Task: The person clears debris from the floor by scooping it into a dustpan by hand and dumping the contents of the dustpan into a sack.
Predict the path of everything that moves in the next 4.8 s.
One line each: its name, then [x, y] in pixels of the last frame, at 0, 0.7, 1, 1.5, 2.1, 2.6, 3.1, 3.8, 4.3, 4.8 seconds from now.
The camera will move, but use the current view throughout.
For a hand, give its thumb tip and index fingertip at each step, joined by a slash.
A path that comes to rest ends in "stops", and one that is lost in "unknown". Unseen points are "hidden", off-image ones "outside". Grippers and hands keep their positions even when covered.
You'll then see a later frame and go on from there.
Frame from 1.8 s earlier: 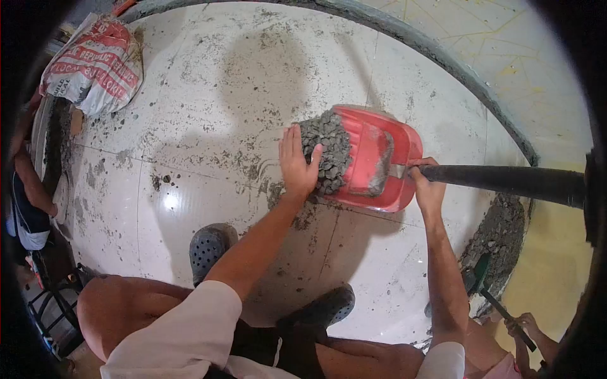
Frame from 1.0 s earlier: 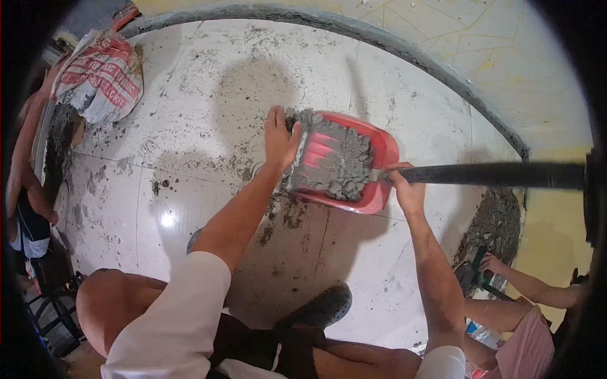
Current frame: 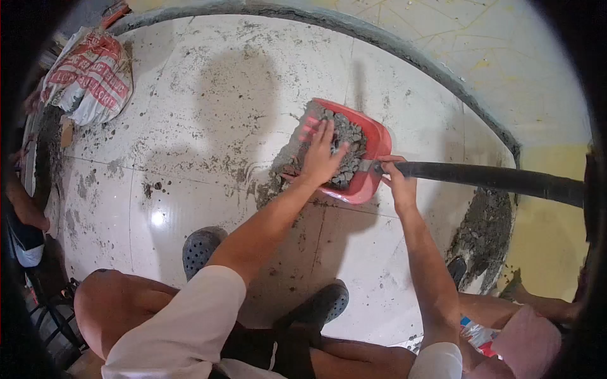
red dustpan with long black handle: [351, 153] [345, 163] [356, 178] [211, 64] [93, 125] hidden hidden hidden hidden [283, 3]
left hand: [345, 145]/[330, 120] [392, 220]/[399, 235] [371, 195]/[394, 204] [311, 71]/[324, 83] [169, 116]/[172, 125] [68, 100]/[64, 113] unknown
right hand: [386, 164]/[386, 161] [541, 251]/[551, 222] [522, 311]/[530, 301] [539, 292]/[554, 273] [370, 302]/[390, 271] unknown

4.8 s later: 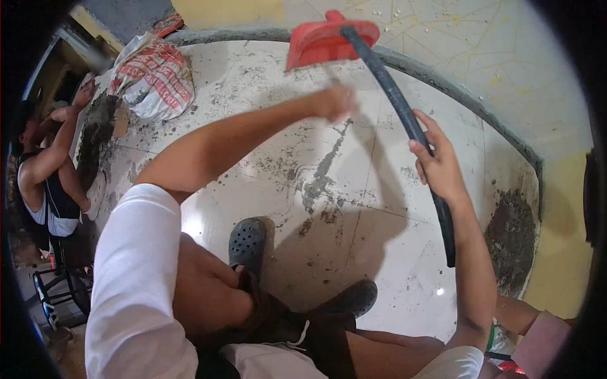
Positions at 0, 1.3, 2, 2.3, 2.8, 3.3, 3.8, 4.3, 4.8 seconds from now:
red dustpan with long black handle: [334, 42] [325, 42] [373, 128] [339, 62] [202, 111] [333, 151] [323, 57] [311, 153] [382, 89]
left hand: [354, 116]/[347, 114] [285, 184]/[281, 181] [292, 180]/[285, 179] [291, 190]/[283, 188] [277, 223]/[266, 222] [296, 244]/[287, 238] [284, 235]/[274, 229] [287, 260]/[284, 253] [295, 238]/[293, 230]
right hand: [411, 146]/[415, 116] [371, 93]/[375, 86] [433, 252]/[439, 233] [411, 168]/[413, 153] [284, 153]/[283, 137] [430, 254]/[435, 232] [405, 150]/[406, 140] [419, 247]/[422, 234] [456, 229]/[466, 198]

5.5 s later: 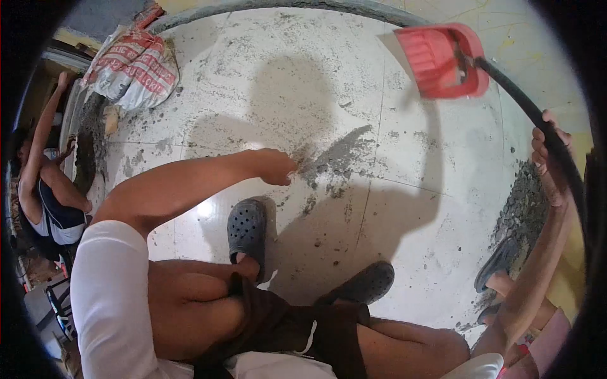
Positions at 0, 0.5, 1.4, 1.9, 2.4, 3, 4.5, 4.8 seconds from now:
red dustpan with long black handle: [448, 63] [467, 158] [458, 154] [415, 147] [386, 155] [392, 158] [390, 160] [395, 163]
left hand: [282, 183]/[283, 175] [303, 127]/[295, 117] [317, 178]/[296, 163] [323, 162]/[300, 148] [346, 154]/[320, 137] [311, 154]/[302, 140] [384, 164]/[370, 138] [318, 167]/[311, 153]
right hand: [556, 128]/[541, 111] [559, 174]/[557, 170] [482, 169]/[493, 165] [445, 149]/[454, 128] [417, 160]/[426, 133] [424, 163]/[433, 137] [413, 171]/[428, 148] [427, 171]/[439, 150]

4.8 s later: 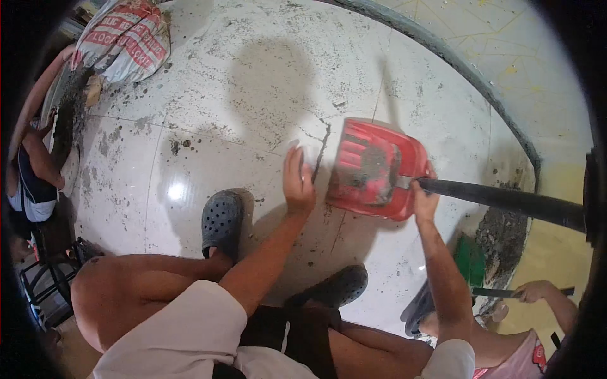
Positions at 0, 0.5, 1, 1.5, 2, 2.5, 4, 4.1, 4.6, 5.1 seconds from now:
red dustpan with long black handle: [381, 171] [388, 135] [364, 134] [360, 148] [385, 156] [369, 162] [368, 144] [357, 146] [411, 131] [429, 121]
left hand: [304, 166]/[299, 150] [322, 179]/[307, 159] [330, 152]/[316, 132] [354, 133]/[346, 119] [321, 142]/[303, 123] [359, 161]/[356, 137] [335, 145]/[315, 121] [341, 145]/[320, 118] [280, 98]/[273, 89] [310, 98]/[296, 82]
right hand: [413, 183]/[428, 163] [421, 126]/[426, 99] [398, 122]/[398, 95] [390, 143]/[396, 115] [417, 159]/[430, 139] [397, 168]/[411, 147] [401, 150]/[415, 131] [387, 150]/[402, 129] [446, 145]/[452, 135] [458, 127]/[465, 120]

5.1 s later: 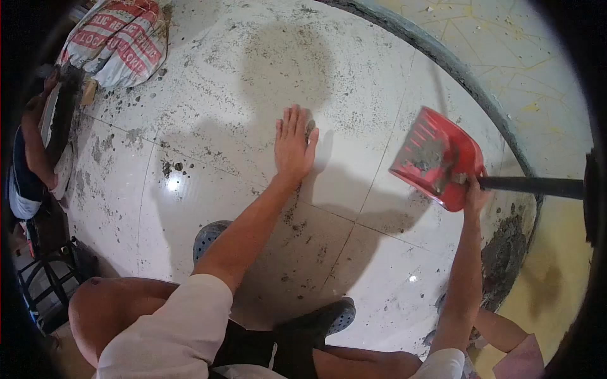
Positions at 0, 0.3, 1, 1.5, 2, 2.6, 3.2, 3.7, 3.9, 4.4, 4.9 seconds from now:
red dustpan with long black handle: [442, 161] [394, 145] [388, 165] [384, 151] [370, 146] [376, 148] [373, 152] [375, 155] [374, 157] [375, 158] [380, 165]
left hand: [316, 132]/[302, 110] [342, 130]/[323, 105] [326, 123]/[318, 105] [319, 133]/[306, 107] [335, 137]/[332, 113] [347, 141]/[348, 120] [351, 165]/[349, 140] [320, 169]/[308, 145] [347, 181]/[341, 159] [344, 167]/[342, 151] [330, 158]/[317, 133]
right hand: [471, 174]/[479, 166] [428, 151]/[442, 135] [429, 182]/[439, 165] [418, 159]/[433, 146] [397, 157]/[417, 141] [404, 157]/[423, 142] [404, 160]/[423, 144] [404, 165]/[423, 149] [404, 166]/[423, 150] [403, 170]/[423, 154] [412, 175]/[430, 159]

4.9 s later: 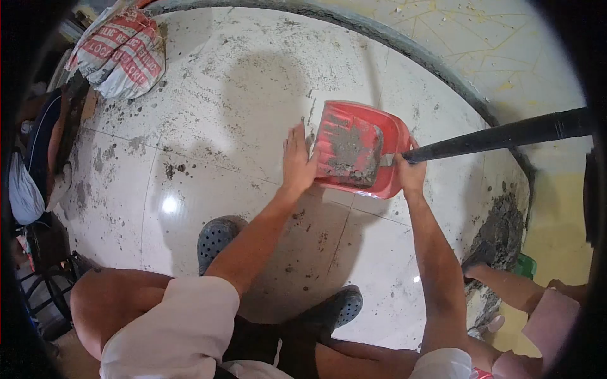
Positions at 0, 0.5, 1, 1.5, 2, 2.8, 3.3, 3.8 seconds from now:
red dustpan with long black handle: [366, 150] [368, 154] [372, 138] [370, 151] [358, 195] [449, 143] [462, 180] [452, 128]
left hand: [320, 145]/[307, 124] [342, 141]/[328, 120] [345, 118]/[332, 98] [281, 189]/[272, 173] [348, 193]/[334, 166] [261, 53]/[259, 44] [214, 54]/[206, 47] [265, 45]/[244, 36]
right hand: [396, 155]/[411, 138] [396, 159]/[410, 141] [402, 144]/[415, 132] [403, 157]/[415, 138] [387, 201]/[401, 178] [489, 163]/[496, 152] [483, 201]/[489, 200] [477, 136]/[482, 133]

